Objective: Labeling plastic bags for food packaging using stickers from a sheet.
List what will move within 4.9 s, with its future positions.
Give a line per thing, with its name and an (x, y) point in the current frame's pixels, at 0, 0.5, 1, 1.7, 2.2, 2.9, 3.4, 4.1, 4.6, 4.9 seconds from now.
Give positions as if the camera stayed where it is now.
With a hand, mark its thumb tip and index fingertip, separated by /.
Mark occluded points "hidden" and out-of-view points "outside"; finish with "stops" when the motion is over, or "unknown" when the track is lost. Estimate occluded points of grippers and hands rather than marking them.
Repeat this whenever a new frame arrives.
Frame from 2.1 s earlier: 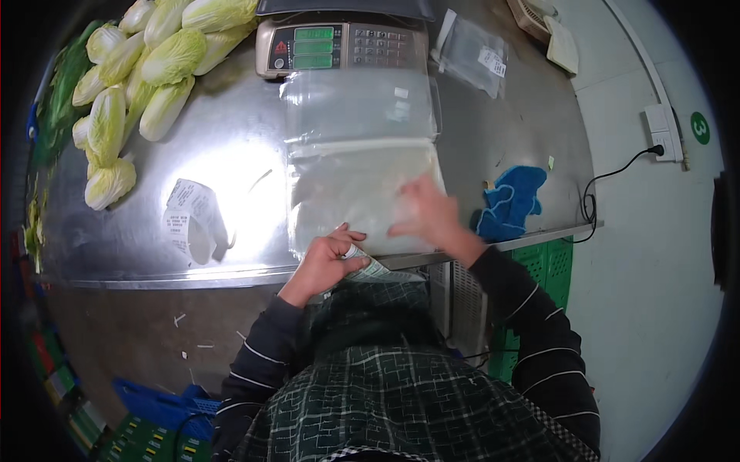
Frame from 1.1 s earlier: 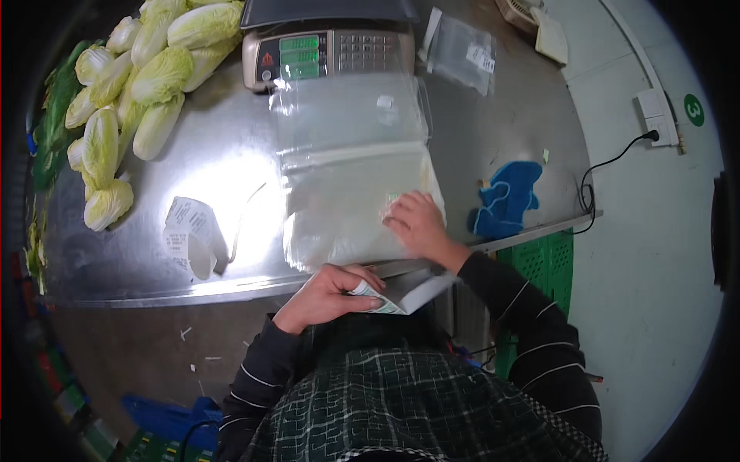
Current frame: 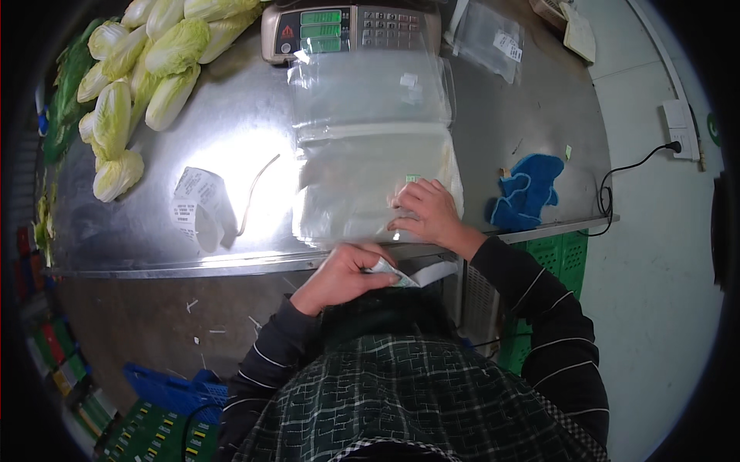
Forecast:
sheet of green stickers: (405, 276) (407, 271) (405, 267) (421, 260) (429, 261) (425, 260) (413, 259) (374, 258) (366, 263) (363, 258)
clear plastic bag: (372, 187) (372, 187) (372, 187) (371, 188) (372, 187) (375, 188) (377, 75) (376, 91) stops
left hand: (392, 277)/(394, 270) (395, 276)/(398, 270) (396, 271)/(398, 265) (403, 243)/(394, 239) (420, 247)/(413, 243) (413, 255)/(406, 251) (396, 251)/(394, 248) (329, 223)/(333, 222) (326, 235)/(326, 237) (328, 226)/(331, 224)
right hand: (394, 221)/(401, 209) (393, 217)/(400, 209) (399, 197)/(403, 200) (413, 210)/(425, 210) (420, 212)/(426, 212) (446, 169)/(453, 174) (528, 68)/(535, 73) (434, 252)/(437, 225) (424, 262)/(421, 246) (433, 257)/(430, 245)

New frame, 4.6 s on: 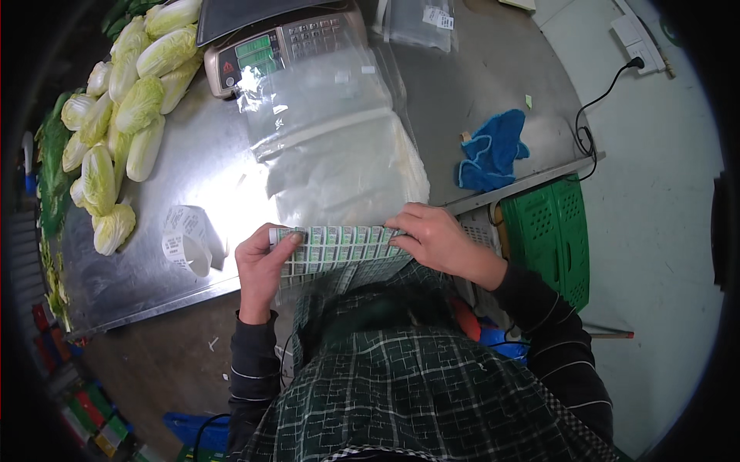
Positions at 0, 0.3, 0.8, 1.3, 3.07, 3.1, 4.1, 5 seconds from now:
sheet of green stickers: (338, 254) (335, 250) (348, 266) (367, 268) (365, 245) (364, 248) (369, 247) (351, 245)
clear plastic bag: hidden hidden hidden hidden (339, 181) (339, 181) (323, 97) (306, 94)
left hand: (294, 237)/(296, 238) (296, 229)/(300, 227) (311, 238)/(312, 234) (350, 268)/(345, 264) (352, 234)/(349, 231) (352, 234)/(348, 233) (338, 221)/(341, 216) (331, 218)/(329, 217)
right hand: (395, 241)/(388, 227) (404, 234)/(396, 223) (375, 163)/(381, 155) (376, 193)/(380, 190) (377, 160)/(382, 159) (376, 160)/(385, 156) (401, 46)/(407, 49) (370, 215)/(370, 203)

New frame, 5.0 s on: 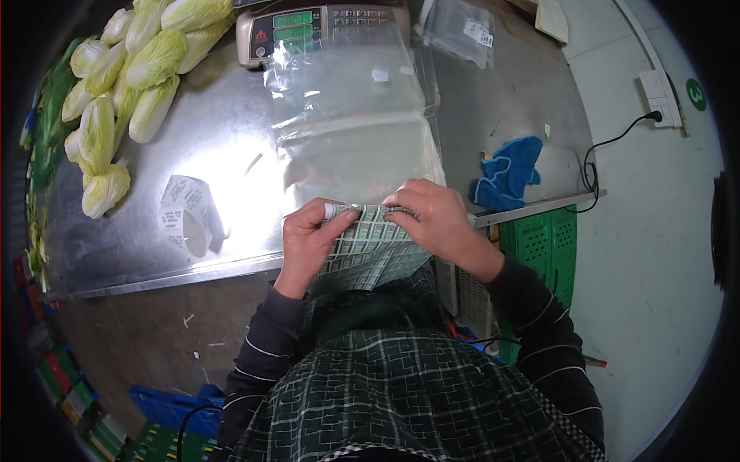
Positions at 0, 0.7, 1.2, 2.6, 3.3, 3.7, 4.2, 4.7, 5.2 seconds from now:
sheet of green stickers: (368, 245) (368, 259) (383, 262) (404, 241) (410, 244) (402, 242) (401, 248) (400, 250) (391, 249)
clear plastic bag: (356, 165) (356, 165) (356, 165) (356, 165) (357, 172) (355, 157) (347, 80) stops
left hand: (351, 215)/(349, 214) (362, 233)/(344, 237) (378, 263)/(372, 259) (394, 230)/(378, 231) (403, 224)/(387, 223) (393, 233)/(374, 234) (393, 241)/(371, 242) (393, 240)/(389, 233) (386, 234)/(359, 232)
right hand: (392, 217)/(393, 206) (394, 160)/(411, 156) (381, 212)/(392, 199) (397, 199)/(406, 190) (413, 195)/(420, 195) (426, 147)/(433, 146) (398, 145)/(405, 131) (403, 201)/(405, 188) (433, 161)/(437, 158)

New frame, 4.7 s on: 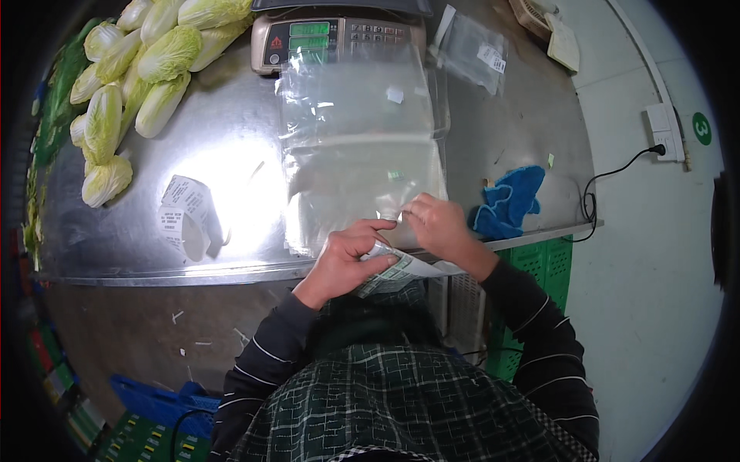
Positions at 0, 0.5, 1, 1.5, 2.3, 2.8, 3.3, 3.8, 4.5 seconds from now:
sheet of green stickers: (395, 271) (387, 268) (406, 259) (421, 252) (372, 268) (374, 270) (373, 279) (381, 281) (376, 273)
clear plastic bag: (361, 194) (361, 190) (364, 177) (364, 154) (357, 107) (353, 100) stops
small green sticker: hidden hidden hidden hidden (441, 153) (391, 181) stops
left hand: (389, 261)/(386, 254) (383, 254)/(356, 251) (406, 242)/(391, 238) (428, 216)/(416, 209) (368, 248)/(343, 248) (372, 246)/(346, 245) (379, 278)/(361, 274) (383, 284)/(361, 279) (387, 276)/(372, 270)
right hand: (402, 222)/(405, 210) (435, 185)/(439, 183) (448, 165)/(449, 161) (456, 145)/(455, 141) (436, 124)/(436, 104) (395, 180)/(405, 158) (393, 218)/(396, 212) stops

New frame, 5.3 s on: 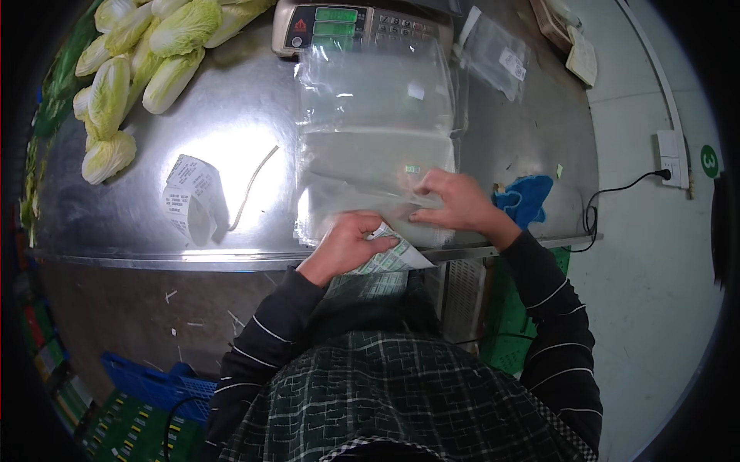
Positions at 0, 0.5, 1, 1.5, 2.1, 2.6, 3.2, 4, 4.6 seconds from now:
sheet of green stickers: (386, 259) (383, 267) (351, 292) (179, 208) (172, 205) stops
clear plastic bag: (375, 185) (376, 189) (389, 104) (379, 92) (384, 79) (381, 79) (376, 88) stops
clear plastic bag: hidden hidden hidden (372, 184) (372, 184) (372, 184) (363, 174) (568, 128) (547, 144)
left hand: (389, 244)/(387, 236) (376, 256)/(378, 248) (304, 280)/(306, 270) (104, 220)/(92, 220) (309, 73)/(311, 74) (307, 100)/(291, 87) (349, 187)/(347, 154) (347, 185)/(345, 169) (353, 178)/(351, 146)
right hand: (416, 202)/(420, 197) (407, 231)/(413, 216) (450, 116)/(455, 115) (417, 226)/(416, 219) (472, 135)/(482, 125) (441, 114)/(437, 114) (442, 191)/(431, 174) (591, 174)/(583, 175) (426, 219)/(432, 198)

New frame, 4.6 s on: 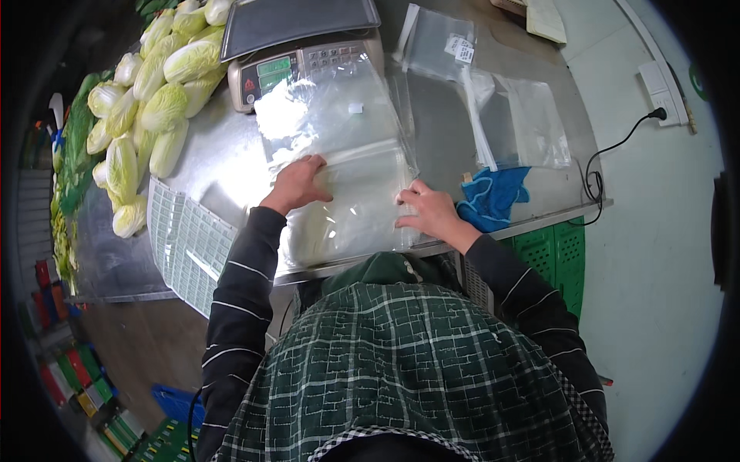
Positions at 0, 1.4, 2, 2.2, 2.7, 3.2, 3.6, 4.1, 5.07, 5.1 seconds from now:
sheet of green stickers: (188, 245) (188, 245) (209, 252) (249, 256) (306, 230) (310, 258) (318, 290) (332, 288) (340, 284) (341, 285)
left hand: (325, 199)/(320, 171) (324, 253)/(316, 239) (185, 230)/(177, 210) (237, 265)/(235, 235) (228, 219)/(222, 199) (224, 225)/(230, 206) (245, 271)/(248, 256) (306, 276)/(310, 265) (327, 267)/(317, 262) (330, 266)/(323, 259)
right hand: (398, 223)/(402, 203) (476, 135)/(478, 135) (329, 242)/(322, 189) (283, 261)/(259, 228) (390, 227)/(386, 218) (411, 229)/(408, 202) (416, 280)/(411, 263) (365, 279)/(366, 263) (371, 218)/(373, 214) (373, 209)/(377, 206)

